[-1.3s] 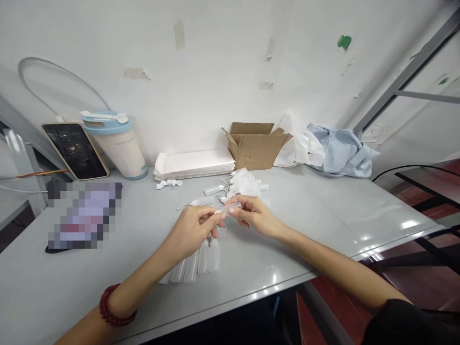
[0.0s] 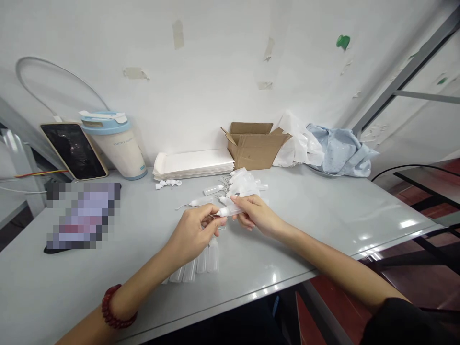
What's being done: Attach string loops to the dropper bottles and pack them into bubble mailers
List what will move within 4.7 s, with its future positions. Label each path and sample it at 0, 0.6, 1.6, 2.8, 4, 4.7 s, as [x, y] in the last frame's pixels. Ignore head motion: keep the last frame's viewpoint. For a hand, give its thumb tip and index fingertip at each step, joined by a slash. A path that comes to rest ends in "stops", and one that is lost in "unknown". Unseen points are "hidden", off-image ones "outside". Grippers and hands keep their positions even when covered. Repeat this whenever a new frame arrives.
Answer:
translucent dropper bottle: [229, 210] [227, 209] [225, 200] [220, 211] [220, 211] hidden
translucent dropper bottle: [213, 257] [213, 257] [213, 257] [213, 257] [224, 232] [225, 231]
white needle-tip cap: hidden hidden hidden [168, 188] [207, 200] [219, 210]
left hand: [226, 218]/[225, 225] [226, 205]/[221, 227] [212, 199]/[212, 202] [164, 195]/[169, 191] [214, 202]/[210, 198] [225, 212]/[224, 210]
right hand: [231, 195]/[236, 221] [225, 218]/[220, 212] [231, 201]/[225, 203] [223, 232]/[215, 227] [221, 242]/[215, 236] [222, 240]/[218, 240]

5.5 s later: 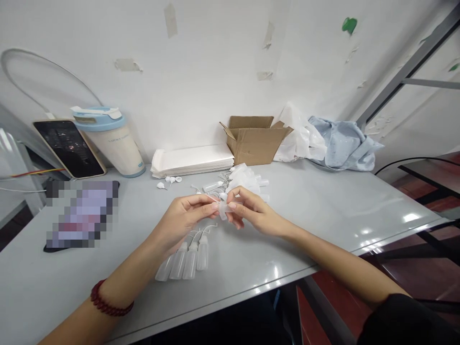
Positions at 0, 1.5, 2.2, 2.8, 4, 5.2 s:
left hand: [220, 204]/[223, 204] [222, 205]/[221, 219] [222, 209]/[221, 215] [222, 206]/[222, 222] [226, 216]/[218, 231] [225, 213]/[219, 230]
right hand: [230, 204]/[230, 206] [227, 204]/[228, 205] [227, 206]/[228, 205] [226, 208]/[227, 204] [225, 209]/[224, 220] [224, 218]/[222, 217]

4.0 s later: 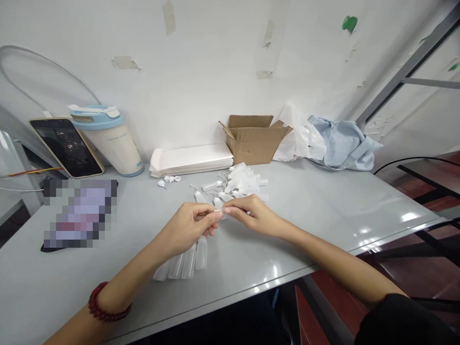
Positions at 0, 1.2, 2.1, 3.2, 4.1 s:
translucent dropper bottle: [227, 211] [229, 211] [226, 202] [231, 209] [231, 210]
white needle-tip cap: [218, 212] [217, 211] [216, 202] hidden [224, 202]
white needle-tip cap: hidden hidden hidden [173, 186] [190, 194]
left hand: [224, 215]/[217, 231] [224, 212]/[217, 230] [217, 206]/[215, 217] [176, 194]/[180, 191] [186, 200]/[194, 197]
right hand: [224, 209]/[223, 220] [223, 218]/[221, 216] [227, 198]/[231, 208] [223, 216]/[222, 208] [210, 270]/[199, 255]

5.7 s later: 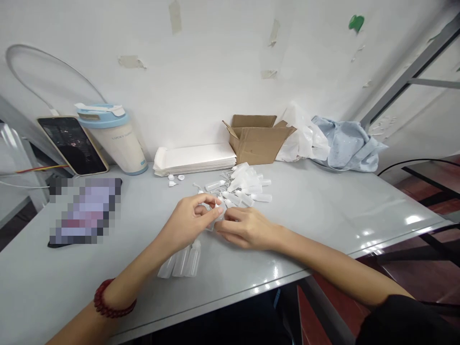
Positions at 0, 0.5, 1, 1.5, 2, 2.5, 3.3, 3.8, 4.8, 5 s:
translucent dropper bottle: [220, 219] [223, 213] [228, 207] [227, 209] [227, 211] [227, 208] [229, 207] [229, 206] [232, 207] [230, 203]
left hand: [225, 208]/[222, 206] [222, 207]/[218, 209] [223, 207]/[215, 219] [225, 213]/[216, 216] [226, 214]/[219, 216] [222, 204]/[214, 228] [223, 209]/[222, 221] [224, 206]/[224, 215] [225, 206]/[223, 220] [220, 198]/[220, 217]
right hand: [222, 231]/[218, 231] [226, 222]/[220, 224] [237, 213]/[224, 216] [237, 213]/[228, 218] [231, 216]/[230, 219] [231, 212]/[232, 215] [230, 213]/[232, 213] [231, 210]/[234, 209] [227, 213]/[232, 204] [228, 209]/[226, 199]

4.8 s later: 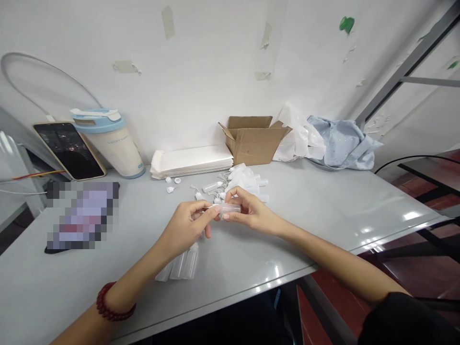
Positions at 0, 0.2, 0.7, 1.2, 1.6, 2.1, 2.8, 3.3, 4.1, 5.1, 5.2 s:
translucent dropper bottle: [229, 208] [227, 204] [229, 206] [227, 205] [227, 202] [243, 212] [245, 217] [245, 217] hidden hidden hidden
translucent dropper bottle: [189, 264] [189, 264] [189, 264] [189, 264] [189, 264] [189, 264] [189, 264] [190, 261] [214, 224] [223, 212] [223, 212]
white needle-tip cap: [216, 208] [214, 204] [217, 207] [217, 208] [217, 202] [225, 205] [237, 208] [237, 208] [237, 208] hidden hidden
white needle-tip cap: [170, 189] [170, 189] [170, 189] [170, 189] [170, 189] hidden hidden [186, 191] [193, 195] [207, 209] [207, 209]
left hand: [222, 207]/[220, 222] [217, 200]/[216, 218] [220, 206]/[222, 221] [222, 213]/[223, 218] [219, 207]/[218, 207] [184, 191]/[183, 181] [186, 193]/[186, 186] [185, 194]/[191, 191] [199, 195]/[193, 197] [214, 215]/[216, 213] [215, 215]/[216, 212]
right hand: [223, 215]/[228, 205] [225, 211]/[223, 200] [226, 211]/[220, 205] [228, 203]/[231, 211] [227, 200]/[229, 212] [231, 197]/[228, 187] [208, 279]/[194, 267] [204, 293]/[185, 283] [216, 238]/[214, 239] [224, 218]/[221, 214] [223, 217]/[221, 210]

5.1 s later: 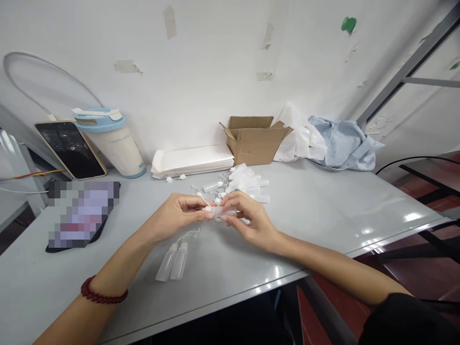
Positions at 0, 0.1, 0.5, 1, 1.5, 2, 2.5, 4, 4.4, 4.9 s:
left hand: [215, 215]/[217, 213] [216, 215]/[217, 212] [213, 202]/[214, 217] [218, 213]/[220, 214] [219, 207]/[213, 226] [220, 205]/[218, 221] [223, 213]/[220, 216] [218, 204]/[213, 222] [222, 206]/[217, 220] [215, 203]/[216, 210]
right hand: [225, 218]/[222, 214] [224, 217]/[222, 210] [223, 211]/[225, 205] [226, 206]/[226, 202] [226, 205]/[227, 202] [227, 202]/[229, 201] [226, 201]/[227, 201] [224, 208]/[221, 207] [226, 202]/[236, 214] [224, 201]/[232, 215]

